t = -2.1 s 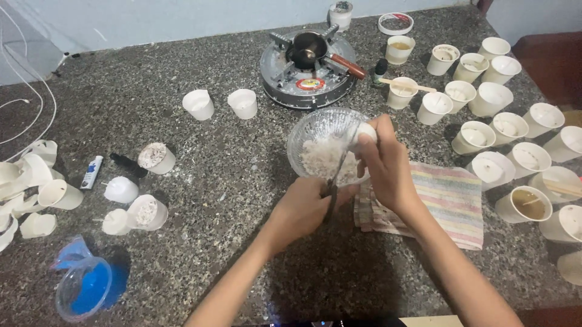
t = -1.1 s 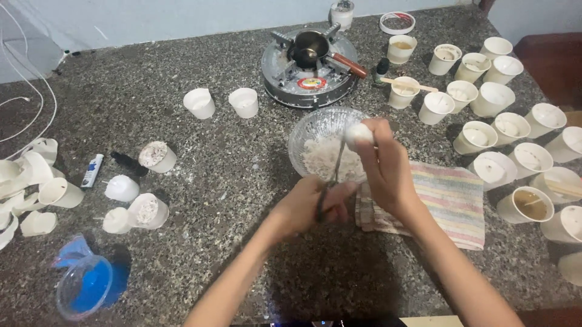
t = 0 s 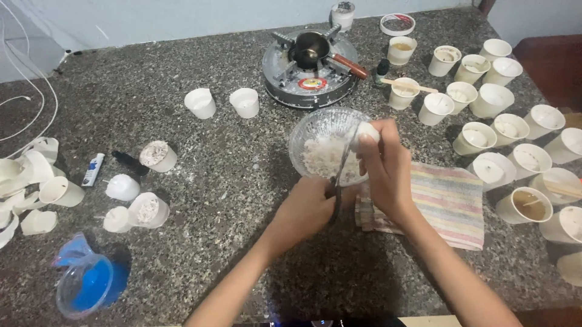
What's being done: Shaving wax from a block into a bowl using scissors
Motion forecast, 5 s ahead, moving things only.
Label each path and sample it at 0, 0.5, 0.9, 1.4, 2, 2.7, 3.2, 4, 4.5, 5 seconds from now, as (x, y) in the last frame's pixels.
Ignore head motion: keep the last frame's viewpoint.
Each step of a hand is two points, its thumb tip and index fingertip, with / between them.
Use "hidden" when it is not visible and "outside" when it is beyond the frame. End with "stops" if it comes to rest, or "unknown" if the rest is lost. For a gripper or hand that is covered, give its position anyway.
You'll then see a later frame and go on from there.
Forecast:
left hand: (354, 191)/(340, 213) (351, 198)/(342, 213) (354, 183)/(336, 214) (361, 186)/(337, 219) (362, 185)/(344, 217) (349, 189)/(324, 212) (341, 197)/(321, 217) (341, 194)/(316, 216) (342, 189)/(323, 215) (354, 184)/(325, 206)
right hand: (366, 134)/(363, 137) (378, 125)/(372, 129) (371, 129)/(366, 135) (379, 125)/(367, 117) (379, 126)/(381, 114) (370, 129)/(359, 116) (374, 130)/(350, 138) (380, 125)/(361, 156) (374, 133)/(351, 143) (361, 138)/(354, 114)

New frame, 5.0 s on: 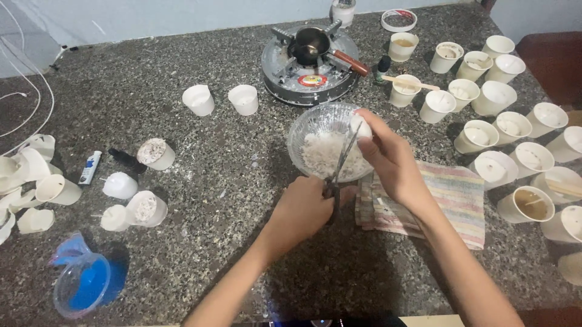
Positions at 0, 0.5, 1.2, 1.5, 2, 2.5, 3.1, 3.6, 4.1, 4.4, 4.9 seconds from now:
white wax block: (362, 128) (375, 122) (367, 130) (360, 133) (368, 129) (356, 135) (365, 130) (361, 134) (365, 132) (358, 134) (358, 133)
left hand: (354, 182)/(324, 205) (348, 187)/(322, 211) (352, 183)/(332, 212) (347, 192)/(324, 216) (354, 185)/(341, 212) (347, 192)/(320, 214) (354, 186)/(334, 212) (335, 194)/(322, 213) (353, 187)/(329, 217) (349, 192)/(329, 217) (356, 192)/(340, 219)
right hand: (362, 136)/(355, 112) (389, 123)/(367, 138) (372, 135)/(349, 130) (366, 134)/(351, 157) (375, 133)/(352, 129) (357, 144)/(352, 126) (365, 138)/(353, 126) (363, 140)/(352, 137) (373, 139)/(354, 127) (369, 136)/(347, 131) (380, 131)/(363, 137)

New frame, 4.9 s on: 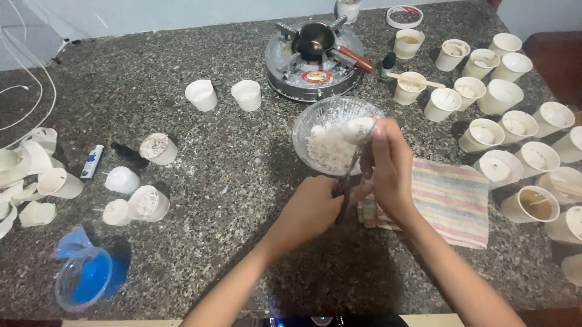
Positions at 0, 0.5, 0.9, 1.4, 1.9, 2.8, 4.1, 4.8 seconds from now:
black-handled scissors: (348, 174) (338, 167) (341, 171) (332, 163) (334, 162) (342, 167) (340, 170) (349, 172)
white wax block: (361, 129) (370, 125) (371, 127) (376, 117) (363, 126) (374, 126) stops
left hand: (359, 189)/(342, 216) (343, 187)/(322, 207) (335, 191)/(322, 208) (336, 179)/(319, 199) (337, 184)/(309, 184) (367, 183)/(343, 208) (349, 185)/(337, 211) (353, 194)/(333, 213)
right hand: (383, 128)/(366, 134) (393, 121)/(375, 125) (391, 120)/(374, 122) (376, 123)/(369, 117) (374, 129)/(358, 112) (374, 134)/(371, 113) (381, 129)/(369, 107) (389, 132)/(364, 114)

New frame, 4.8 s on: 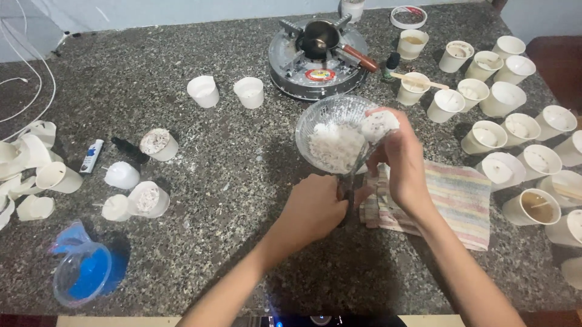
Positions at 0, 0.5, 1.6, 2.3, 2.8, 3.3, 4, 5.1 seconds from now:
black-handled scissors: (353, 173) (351, 175) (353, 177) (355, 177) (355, 173) (358, 170) (344, 172) (336, 152)
white wax block: (380, 125) (387, 125) (379, 135) (392, 129) (385, 137) (397, 129) (398, 124) (380, 102)
left hand: (356, 195)/(336, 213) (376, 182)/(364, 227) (353, 196)/(329, 214) (379, 191)/(359, 222) (352, 196)/(333, 212) (351, 191)/(336, 211) (362, 189)/(342, 217) (348, 171)/(339, 174)
right hand: (397, 133)/(370, 114) (409, 124)/(373, 115) (403, 133)/(380, 123) (420, 125)/(389, 117) (417, 121)/(379, 124) (429, 115)/(388, 114) (435, 108)/(394, 104) (391, 85)/(381, 99)

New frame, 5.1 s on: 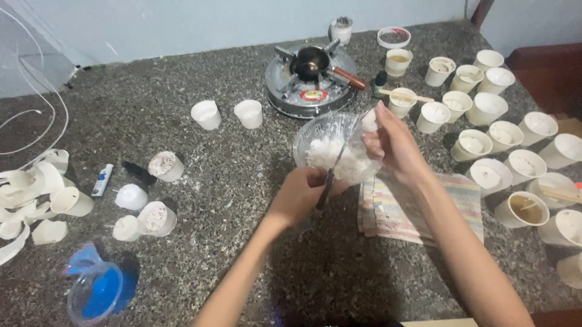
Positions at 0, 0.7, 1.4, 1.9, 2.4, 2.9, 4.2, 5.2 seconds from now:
black-handled scissors: (333, 168) (355, 130) (353, 135) (354, 142) (352, 140) (352, 141) (353, 144) (349, 138)
white wax block: (371, 121) (375, 89) (373, 94) (380, 88) (376, 92) (377, 91) (379, 89) (373, 94)
left hand: (345, 186)/(337, 188) (371, 146)/(350, 165) (369, 142)/(348, 169) (367, 147)/(353, 173) (366, 148)/(353, 169) (368, 145)/(354, 172) (364, 145)/(351, 173) (361, 142)/(350, 171)
right hand: (379, 105)/(372, 118) (384, 76)/(374, 85) (376, 80)/(369, 89) (383, 75)/(377, 84) (372, 80)/(371, 87) (374, 85)/(375, 88) (375, 83)/(375, 88) (363, 89)/(366, 96)

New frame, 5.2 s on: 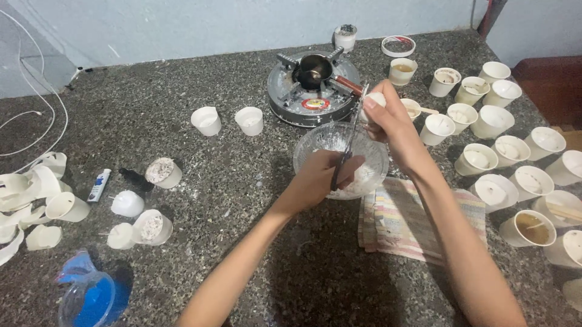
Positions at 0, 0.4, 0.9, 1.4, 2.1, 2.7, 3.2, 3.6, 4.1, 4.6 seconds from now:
right hand: (363, 99)/(366, 106) (365, 96)/(368, 103) (369, 97)/(369, 105) (365, 100)/(370, 97) (371, 93)/(365, 99) (380, 89)/(372, 95) (362, 98)/(360, 101) (369, 94)/(366, 97) (363, 94)/(359, 100) (364, 99)/(363, 103)

